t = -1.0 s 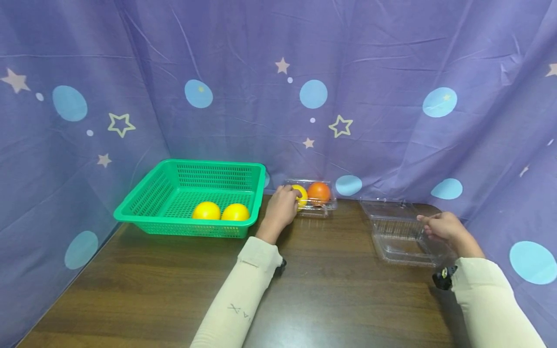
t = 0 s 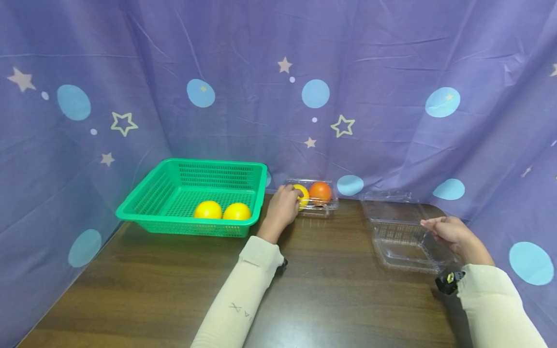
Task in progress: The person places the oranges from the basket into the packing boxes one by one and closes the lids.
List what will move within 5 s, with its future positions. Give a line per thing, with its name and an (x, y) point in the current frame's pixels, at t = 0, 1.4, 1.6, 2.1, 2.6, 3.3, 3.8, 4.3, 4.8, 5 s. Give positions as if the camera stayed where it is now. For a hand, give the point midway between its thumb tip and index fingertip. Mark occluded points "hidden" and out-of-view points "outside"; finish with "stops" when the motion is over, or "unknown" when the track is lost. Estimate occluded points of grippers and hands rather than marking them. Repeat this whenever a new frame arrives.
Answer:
clear plastic clamshell box: (407, 235) (399, 223) (396, 220) (378, 211) (361, 207) (338, 208) (321, 212) (313, 217) stops
left hand: (293, 199) (294, 199) (294, 199) (294, 199) (294, 197) (282, 184) (263, 181) (251, 188) (238, 187) (230, 188)
right hand: (414, 225) (413, 218) (410, 216) (395, 206) (376, 202) (354, 201) (338, 203) (331, 207) stops

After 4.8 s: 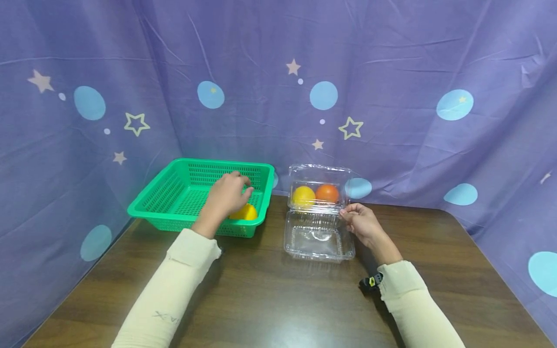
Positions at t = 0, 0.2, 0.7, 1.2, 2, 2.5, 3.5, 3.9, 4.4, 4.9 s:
yellow orange: (216, 212) (216, 212) (216, 212) (217, 210) (219, 208) (223, 197) (252, 179) (274, 194) (297, 217) (311, 227)
left hand: (245, 188) (237, 188) (226, 202) (220, 208) (223, 208) (226, 194) (255, 180) (276, 196) (300, 219) (313, 232)

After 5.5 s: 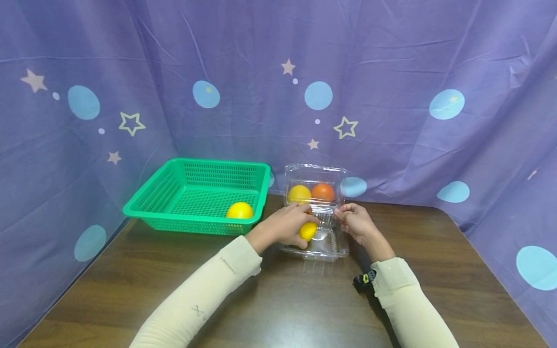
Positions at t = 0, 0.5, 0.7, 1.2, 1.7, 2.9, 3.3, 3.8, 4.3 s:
left hand: (307, 234) (308, 234) (308, 234) (308, 232) (293, 216) (249, 201) (246, 211) stops

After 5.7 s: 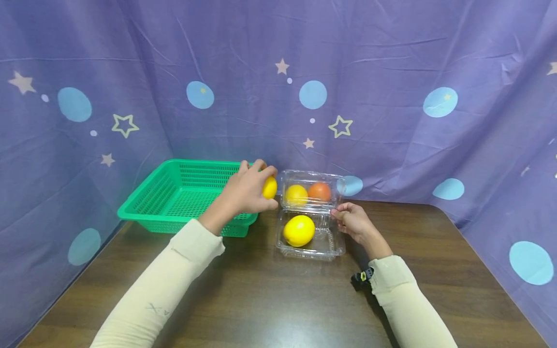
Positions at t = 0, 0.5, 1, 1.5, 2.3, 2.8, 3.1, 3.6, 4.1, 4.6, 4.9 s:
yellow orange: (265, 187) (298, 206) (324, 226) (330, 233) (332, 233) (330, 235) (328, 237) stops
left hand: (270, 188) (304, 207) (329, 227) (335, 237) (335, 231) (335, 235) (332, 235) (333, 234) (328, 219) (297, 177) (294, 175)

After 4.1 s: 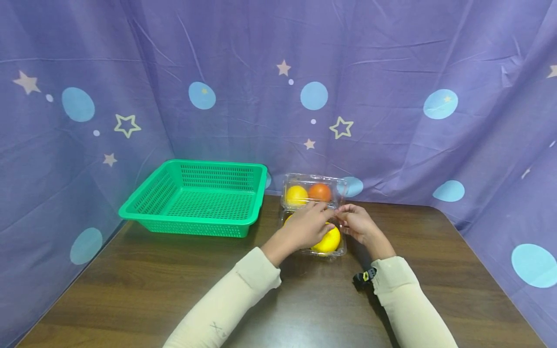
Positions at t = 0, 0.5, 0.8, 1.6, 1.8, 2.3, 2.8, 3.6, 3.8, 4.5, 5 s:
clear plastic clamshell box: (313, 221) (313, 221) (313, 221) (312, 221) (313, 221) (312, 222) (312, 227) (311, 233) stops
left hand: (328, 220) (298, 177) (295, 176) (291, 182) (291, 185) (290, 189) (287, 202) (280, 231) (278, 235) (280, 248) (281, 245)
right hand: (330, 212) (330, 213) (330, 213) (335, 208) (338, 201) (340, 197) (340, 211) (339, 241) (338, 246) (335, 255) (336, 254)

